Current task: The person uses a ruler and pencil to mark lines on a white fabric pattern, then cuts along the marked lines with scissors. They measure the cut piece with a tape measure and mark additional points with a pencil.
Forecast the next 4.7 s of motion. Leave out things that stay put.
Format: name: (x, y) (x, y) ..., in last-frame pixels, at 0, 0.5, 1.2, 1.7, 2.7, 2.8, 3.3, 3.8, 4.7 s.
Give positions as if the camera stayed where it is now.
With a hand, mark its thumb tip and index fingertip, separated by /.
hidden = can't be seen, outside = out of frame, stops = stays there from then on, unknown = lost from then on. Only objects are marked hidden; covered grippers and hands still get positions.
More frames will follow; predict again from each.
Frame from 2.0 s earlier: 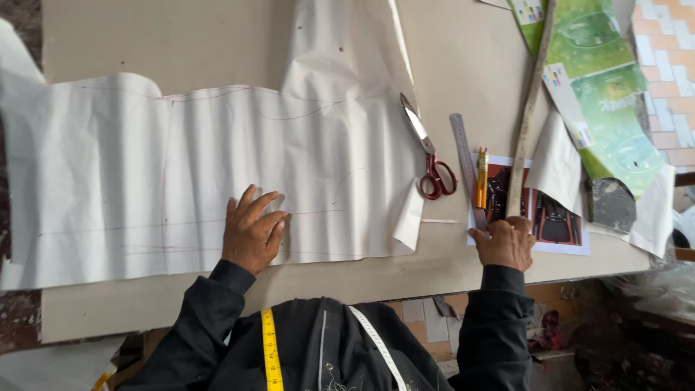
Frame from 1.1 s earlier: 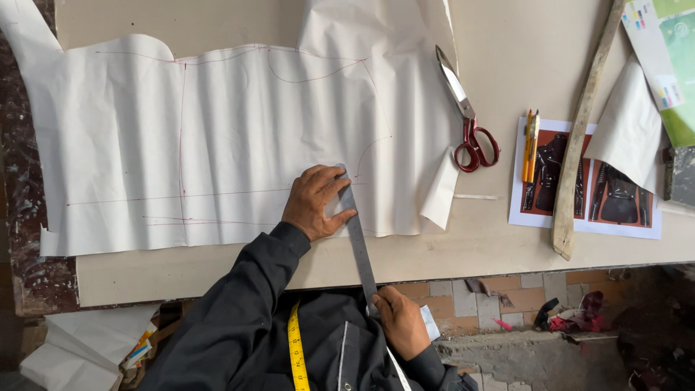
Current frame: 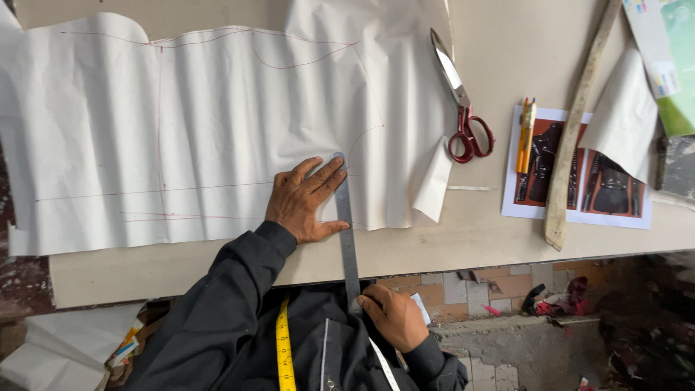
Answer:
steel ruler: (346, 234) (353, 238) (347, 236) (343, 237) (355, 230) (352, 231) (342, 236) (320, 241) (457, 179)
bunch of yellow pencils: (526, 136) (527, 136) (381, 213) (364, 207) (372, 223) (370, 236) (368, 290) (360, 294) (466, 117)
left hand: (346, 230)/(342, 175) (352, 229)/(348, 176) (350, 229)/(344, 175) (348, 229)/(342, 173) (351, 224)/(347, 171) (349, 225)/(345, 171) (346, 224)/(339, 172) (321, 183)/(316, 150) (319, 177)/(321, 164)
right hand: (364, 297)/(367, 297) (517, 166)/(539, 146) (397, 226)/(396, 220) (369, 214)/(376, 204) (369, 236)/(375, 226) (370, 253)/(377, 243) (351, 301)/(377, 278) (352, 297)/(362, 301) (462, 121)/(486, 107)

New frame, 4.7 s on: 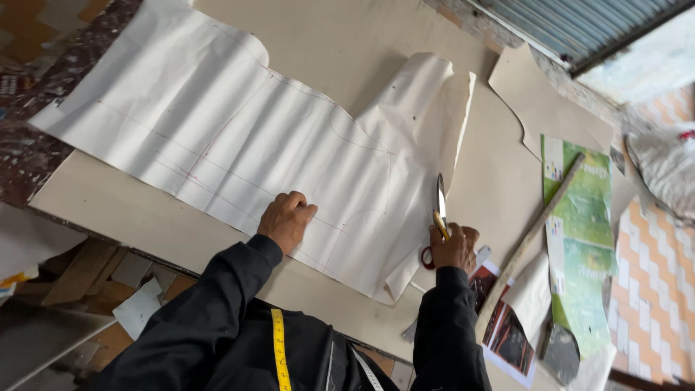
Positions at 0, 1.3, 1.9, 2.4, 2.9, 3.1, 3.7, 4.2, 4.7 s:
bunch of yellow pencils: (441, 226) (349, 233) (313, 254) (340, 229) (338, 228) (338, 229) (340, 234) (343, 237) (372, 236)
white pattern sheet with red lines: (266, 152) (243, 147) (225, 135) (208, 143) stops
left hand: (310, 219)/(316, 209) (294, 224)/(344, 202) (279, 223)/(355, 198) (273, 201)/(360, 199) (272, 203)/(362, 198) (274, 205)/(364, 198) (274, 205)/(365, 200) (274, 208)/(364, 200) (276, 211)/(362, 198)
right hand: (434, 228)/(452, 226) (342, 254)/(348, 237) (283, 286)/(306, 268) (337, 236)/(338, 230) (329, 235)/(325, 230) (329, 234)/(323, 232) (327, 239)/(319, 238) (326, 247)/(318, 244) (354, 242)/(349, 233)

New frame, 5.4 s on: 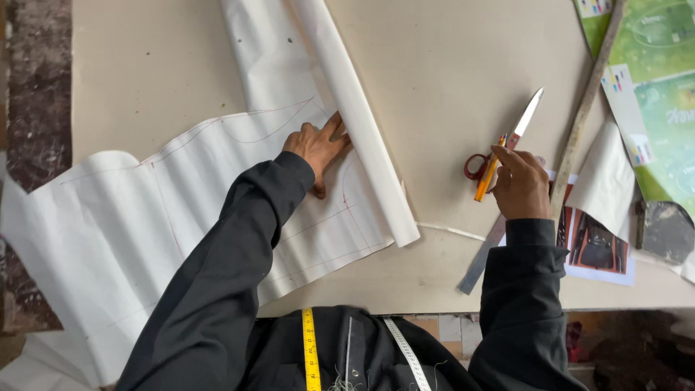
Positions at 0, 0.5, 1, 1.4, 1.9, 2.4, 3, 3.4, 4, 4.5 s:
bunch of yellow pencils: (490, 171) (502, 143) (520, 148) (518, 150) stops
red-handled scissors: (511, 140) (493, 135) (501, 144) (500, 185) (409, 312) (397, 292) (398, 287) (397, 287) (387, 268) (375, 254)
left hand: (313, 199)/(356, 133) (361, 170)/(375, 150) (353, 164)/(390, 148) (372, 167)/(390, 150) (318, 155)/(385, 144) (324, 157)/(374, 149) (321, 158)/(373, 149) (319, 157)/(374, 150) stops
right hand: (498, 169)/(495, 152) (461, 155)/(478, 151) (471, 167)/(494, 167) (505, 202)/(495, 194) (416, 334)/(430, 352) (398, 313)/(413, 331) (400, 307)/(410, 325) (399, 307)/(412, 325) (386, 288)/(400, 308) (375, 276)/(388, 297)

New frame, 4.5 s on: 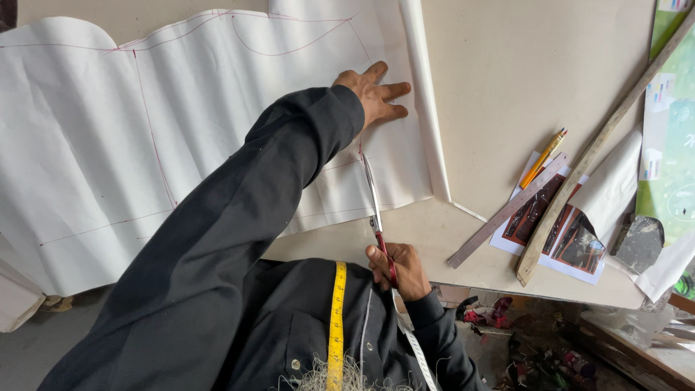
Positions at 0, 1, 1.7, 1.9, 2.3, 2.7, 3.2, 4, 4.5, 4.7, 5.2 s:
red-handled scissors: (377, 226) (375, 219) (374, 222) (372, 223) (375, 215) (373, 214) (370, 220) (388, 234) (409, 126) (410, 122) (407, 120)
white pattern sheet with red lines: (217, 122) (227, 130) (228, 135) (227, 131) (239, 136) (238, 147) (239, 155) (251, 144) (250, 143) (249, 147) (255, 144)
left hand: (341, 99)/(403, 111) (346, 188)/(374, 131) (354, 120)/(366, 103) (360, 132)/(371, 98) (325, 224)/(337, 179) (329, 224)/(334, 182) (339, 221)/(338, 179) (361, 90)/(428, 76) (362, 95)/(434, 78) stops
right hand: (371, 248)/(375, 270) (365, 232)/(365, 256) (364, 230)/(363, 255) (362, 229)/(360, 253) (371, 224)/(367, 247) (365, 215)/(363, 235) (360, 210)/(352, 225) (369, 238)/(372, 226) (369, 239)/(362, 224) (351, 228)/(350, 211) (335, 224)/(338, 201)

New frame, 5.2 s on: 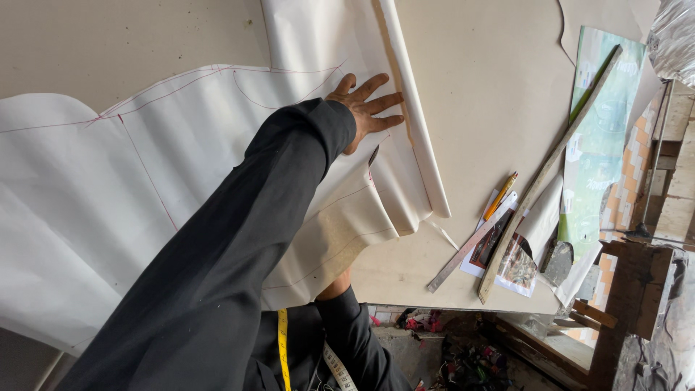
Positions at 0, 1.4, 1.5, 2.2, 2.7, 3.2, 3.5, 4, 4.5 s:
red-handled scissors: (374, 156) (374, 161) (374, 159) (380, 159) (401, 193) (366, 306) (356, 269) (346, 258) (344, 246)
white pattern sheet with red lines: (206, 165) (210, 172) (211, 175) (207, 182) (225, 164) (196, 92) (182, 103) (185, 82) (184, 84)
left hand: (335, 127)/(397, 122) (331, 140)/(391, 129) (331, 140)/(391, 128) (331, 145)/(391, 116) (366, 146)/(386, 112) (346, 168)/(382, 156) (325, 188)/(344, 159) (332, 182)/(347, 152) (333, 185)/(347, 154)
right hand: (295, 255)/(300, 232) (288, 260)/(292, 238) (290, 262)/(293, 239) (389, 230)/(364, 224) (397, 225)/(371, 221) (375, 356)/(361, 361) (365, 281)/(344, 307) (360, 274)/(333, 300) (333, 263)/(324, 282)

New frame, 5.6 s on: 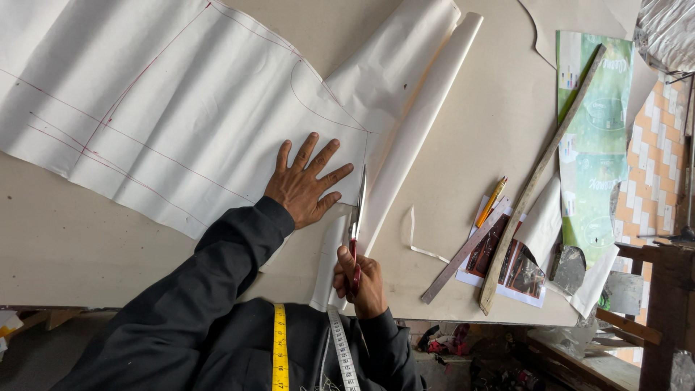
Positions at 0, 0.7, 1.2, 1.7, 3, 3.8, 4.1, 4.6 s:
red-handled scissors: (355, 231) (356, 216) (358, 207) (365, 200) (453, 218) (348, 278) (339, 283) (344, 267)
white pattern sheet with red lines: (204, 117) (201, 115) (202, 114) (203, 112) (199, 62) (208, 70) (199, 69) (193, 69)
left hand: (339, 195)/(349, 166) (340, 194)/(349, 163) (340, 194)/(350, 162) (342, 195)/(352, 164) (335, 164)/(342, 116) (293, 241)/(299, 210) (256, 245)/(271, 212) (263, 222)/(263, 215)
right hand: (344, 246)/(338, 273) (342, 231)/(339, 257) (347, 215)/(342, 242) (355, 209)/(350, 234) (470, 238)/(468, 261) (358, 299)/(354, 320) (349, 300)/(344, 327) (354, 280)/(352, 307)

